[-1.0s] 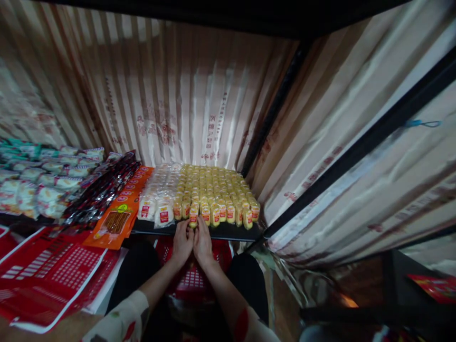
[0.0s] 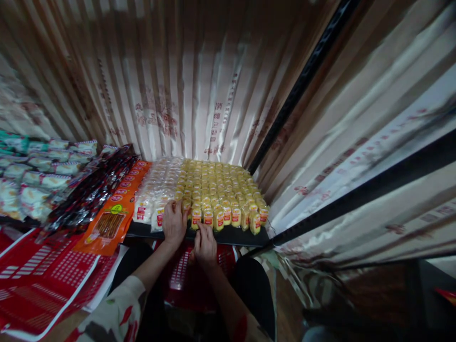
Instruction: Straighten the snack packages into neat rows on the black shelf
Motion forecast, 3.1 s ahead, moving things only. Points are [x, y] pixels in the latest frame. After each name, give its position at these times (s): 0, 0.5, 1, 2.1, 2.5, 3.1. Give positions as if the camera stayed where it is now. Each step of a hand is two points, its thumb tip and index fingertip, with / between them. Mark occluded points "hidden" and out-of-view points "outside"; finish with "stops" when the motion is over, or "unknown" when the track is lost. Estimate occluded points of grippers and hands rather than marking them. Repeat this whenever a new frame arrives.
left hand: [186, 210]/[182, 199] [184, 209]/[186, 199] [183, 209]/[175, 203] [182, 228]/[184, 213] [185, 232]/[189, 218] [192, 240]/[198, 225]

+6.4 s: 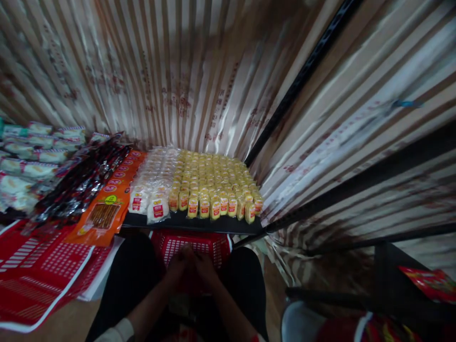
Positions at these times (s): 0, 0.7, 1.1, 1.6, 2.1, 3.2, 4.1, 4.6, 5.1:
yellow snack packet with red label: hidden [173, 208] [175, 204] [177, 207] [179, 207] hidden [182, 209] stops
right hand: [191, 252]/[186, 254] [191, 221]/[188, 208] [196, 222]/[192, 209] [197, 224]/[193, 210] [196, 225]/[190, 214] [189, 218]/[187, 204] [217, 226]/[213, 210] [237, 224]/[235, 213] [230, 204]/[230, 192]

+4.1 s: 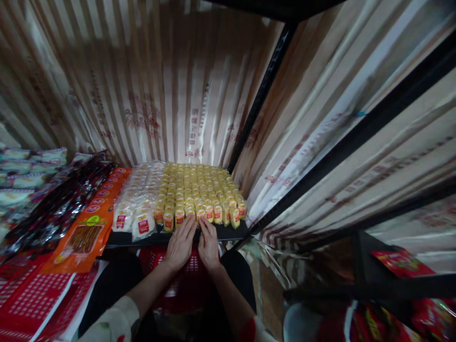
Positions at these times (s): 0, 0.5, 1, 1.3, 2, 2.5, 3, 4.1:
left hand: [189, 236]/[198, 223] [207, 234]/[216, 222] [206, 237]/[211, 224] [206, 235]/[209, 221] [206, 235]/[210, 220] [200, 239]/[206, 224] [181, 242]/[190, 227] [183, 242]/[191, 227]
right hand: [203, 234]/[199, 218] [222, 230]/[220, 219] [214, 211]/[213, 199] [188, 195]/[189, 186] [176, 190]/[178, 181] [184, 192]/[183, 185] [172, 200]/[172, 189] [163, 191]/[165, 181]

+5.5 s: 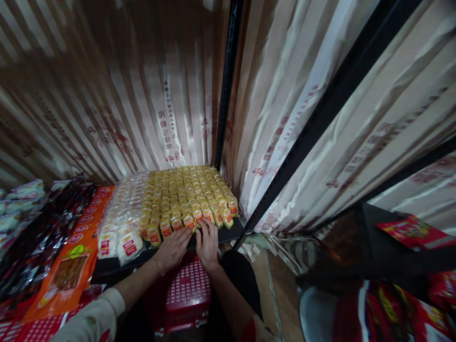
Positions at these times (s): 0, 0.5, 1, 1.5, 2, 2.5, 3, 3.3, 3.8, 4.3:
left hand: [185, 245]/[194, 234] [194, 244]/[202, 238] [211, 234]/[219, 230] [214, 225]/[223, 221] [222, 198]/[217, 188] [226, 195]/[220, 186] [235, 194]/[232, 186] [234, 192]/[230, 185] [229, 185]/[225, 179] [223, 180]/[221, 175]
right hand: [200, 231]/[199, 220] [220, 226]/[230, 214] [227, 218]/[228, 216] [229, 212]/[231, 209] [225, 210]/[234, 198] [226, 209]/[236, 200] stops

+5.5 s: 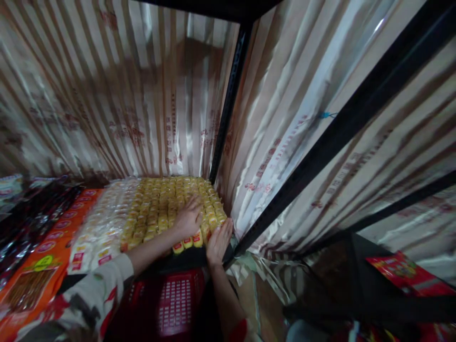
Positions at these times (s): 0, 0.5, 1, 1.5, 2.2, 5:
left hand: [200, 213]/[203, 204] [190, 245]/[199, 230] [198, 266]/[202, 251] [197, 267]/[202, 248] [198, 266]/[201, 249] [172, 282]/[177, 271]
right hand: [218, 229]/[228, 219] [212, 236]/[226, 224] [182, 215]/[187, 202] [176, 207]/[184, 197] [169, 204]/[177, 194] [128, 246]/[130, 235]

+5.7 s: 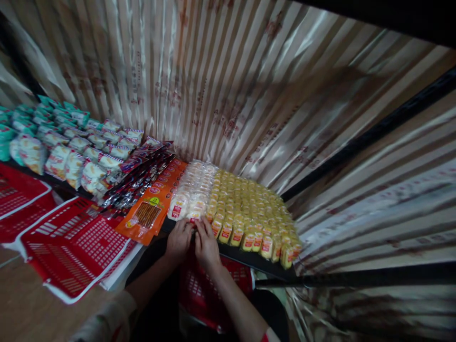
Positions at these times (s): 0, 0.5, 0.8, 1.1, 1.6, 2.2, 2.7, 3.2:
left hand: [191, 230]/[194, 226] [187, 226]/[188, 218] [183, 222]/[184, 213] [179, 210]/[177, 200] [180, 208]/[179, 199] [184, 213]/[180, 201] [191, 219]/[189, 204] [190, 219]/[188, 204]
right hand: [198, 235]/[194, 220] [197, 237]/[195, 220] [193, 234]/[192, 219] [193, 234]/[192, 219] [194, 235]/[193, 218] [193, 236]/[192, 218] [211, 245]/[208, 231] [184, 207]/[186, 196]

